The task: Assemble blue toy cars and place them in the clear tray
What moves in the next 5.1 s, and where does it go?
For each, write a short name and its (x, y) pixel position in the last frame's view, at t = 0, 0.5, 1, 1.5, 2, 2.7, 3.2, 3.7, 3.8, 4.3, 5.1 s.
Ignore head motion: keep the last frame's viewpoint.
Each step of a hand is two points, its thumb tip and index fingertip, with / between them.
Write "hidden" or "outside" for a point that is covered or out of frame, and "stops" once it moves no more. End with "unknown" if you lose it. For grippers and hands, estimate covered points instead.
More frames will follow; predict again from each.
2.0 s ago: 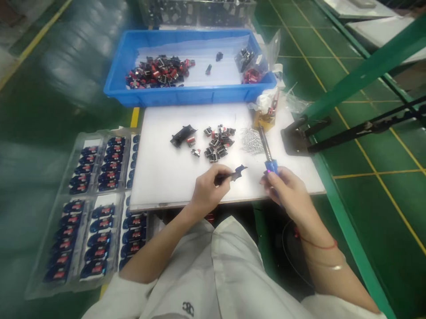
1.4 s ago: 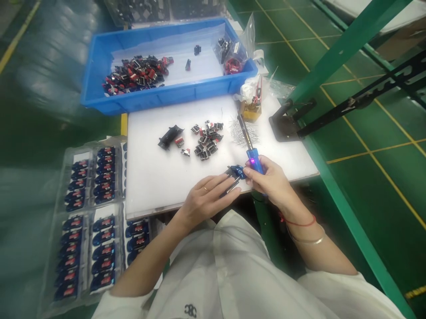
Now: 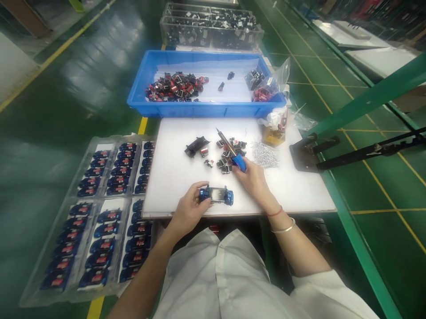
blue-handled soldering iron: (237, 159) (259, 177) (260, 181) (261, 185) (271, 192) (267, 187) (257, 189) (262, 182) (261, 182) (263, 175) (281, 186)
blue toy car with black chassis: (216, 195) (219, 196) (224, 192) (234, 190) (242, 193) (244, 197) (239, 198) (232, 183) (234, 184) (239, 184) (237, 175)
small red and black car part: hidden (253, 187) (253, 188) (245, 189) (248, 195) (248, 195) hidden hidden hidden hidden hidden
left hand: (210, 197)/(208, 185) (214, 197)/(211, 185) (220, 193)/(217, 180) (230, 195)/(227, 179) (237, 203)/(240, 184) (233, 195)/(237, 179) (242, 207)/(238, 195) (237, 186)/(232, 182) (239, 186)/(233, 182) (241, 184)/(236, 178) (237, 178)/(234, 169)
right hand: (234, 167)/(233, 167) (254, 184)/(257, 192) (252, 188)/(255, 189) (247, 191)/(248, 189) (250, 196)/(251, 196) (248, 196)/(248, 195) (245, 205)/(242, 203) (249, 189)/(244, 186) (246, 190)/(245, 185) (249, 183)/(247, 182) (273, 193)/(271, 191)

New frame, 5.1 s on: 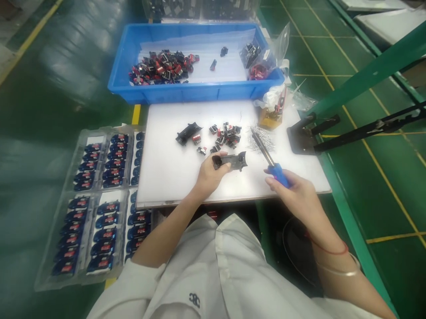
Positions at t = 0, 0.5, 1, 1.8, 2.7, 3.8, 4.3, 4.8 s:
blue-handled soldering iron: (275, 169) (269, 195) (264, 195) (271, 195) (266, 192) (259, 160) (254, 159) (259, 161)
blue toy car with black chassis: (230, 161) (230, 161) (229, 161) (229, 162) (230, 161) (243, 182) (240, 184) (248, 185)
left hand: (230, 164)/(227, 155) (229, 164)/(226, 154) (228, 164)/(226, 155) (228, 164)/(226, 154) (228, 164)/(226, 155) (230, 187)/(247, 179) (226, 189)/(244, 181) (237, 189)/(254, 184)
right hand: (266, 178)/(265, 175) (272, 204)/(267, 200) (268, 200)/(263, 198) (274, 200)/(267, 197) (269, 197)/(263, 196) (250, 167)/(248, 173) (241, 168)/(242, 169) (247, 168)/(246, 169)

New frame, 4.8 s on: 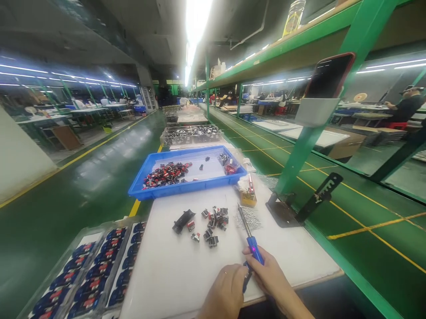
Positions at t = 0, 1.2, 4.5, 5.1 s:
blue-handled soldering iron: (252, 243) (260, 245) (254, 249) (262, 248)
blue toy car with black chassis: (184, 221) (184, 221) (184, 221) (191, 213)
left hand: (235, 282)/(249, 272) (242, 280)/(251, 262) (132, 229)/(137, 221) (190, 217)/(188, 217)
right hand: (242, 253)/(244, 254) (248, 253)/(249, 250) (241, 253)/(251, 258) (256, 254)/(256, 259)

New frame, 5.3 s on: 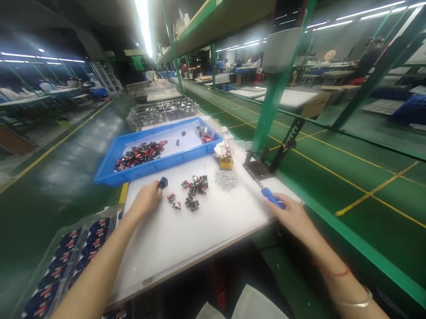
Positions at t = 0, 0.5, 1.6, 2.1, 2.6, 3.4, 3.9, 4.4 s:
blue-handled soldering iron: (266, 192) (268, 175) stops
blue toy car with black chassis: (162, 184) (190, 214) (214, 211) stops
left hand: (158, 189)/(161, 191) (192, 217)/(187, 210) (212, 213)/(206, 199) (214, 215)/(209, 198) (213, 217)/(209, 201) stops
right hand: (265, 199)/(262, 198) (272, 181)/(271, 177) (235, 199)/(236, 201) (227, 214)/(222, 215) (224, 218)/(215, 219) stops

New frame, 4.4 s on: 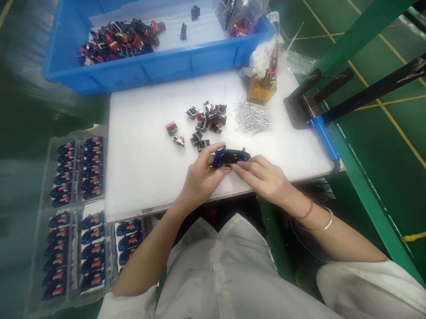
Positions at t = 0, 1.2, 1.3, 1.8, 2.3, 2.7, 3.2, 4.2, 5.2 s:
blue-handled soldering iron: (318, 125) (318, 125) (318, 125) (318, 125) (318, 125) (318, 125) (318, 125) (318, 125) (306, 179)
blue toy car with black chassis: (232, 158) (231, 158) (231, 158) (223, 155) (223, 180) (232, 196) (226, 204) (222, 166) (223, 160)
left hand: (227, 168)/(224, 146) (228, 169)/(224, 147) (228, 169)/(223, 146) (222, 163)/(215, 143) (224, 182)/(220, 163) (228, 208)/(230, 194) (229, 214)/(234, 208) (218, 166)/(216, 153) (222, 160)/(221, 149)
right hand: (240, 171)/(230, 170) (240, 172)/(230, 171) (239, 171)/(229, 171) (234, 169)/(228, 165) (248, 183)/(235, 192) (244, 198)/(239, 198) (238, 206)/(238, 204) (313, 143)/(305, 140) (307, 194)/(301, 189)

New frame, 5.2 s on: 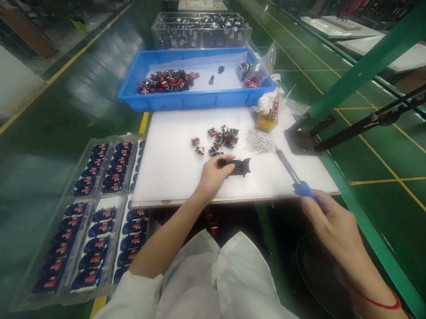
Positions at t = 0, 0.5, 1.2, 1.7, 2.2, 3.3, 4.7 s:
blue-handled soldering iron: (301, 187) (275, 194) (273, 192) (281, 192) (279, 167) (260, 162) (272, 139)
blue toy car with black chassis: (234, 167) (234, 167) (234, 168) (235, 168) (241, 175) (231, 171) (213, 173)
left hand: (234, 166)/(234, 159) (234, 166)/(234, 158) (234, 166)/(235, 159) (234, 167)/(235, 159) (238, 179)/(246, 171) (227, 178)/(221, 164) (209, 179)/(207, 166)
right hand: (301, 196)/(299, 198) (279, 204)/(274, 197) (276, 202)/(274, 195) (285, 203)/(281, 197) (272, 171)/(271, 184) (247, 171)/(252, 172) (265, 148)/(262, 146)

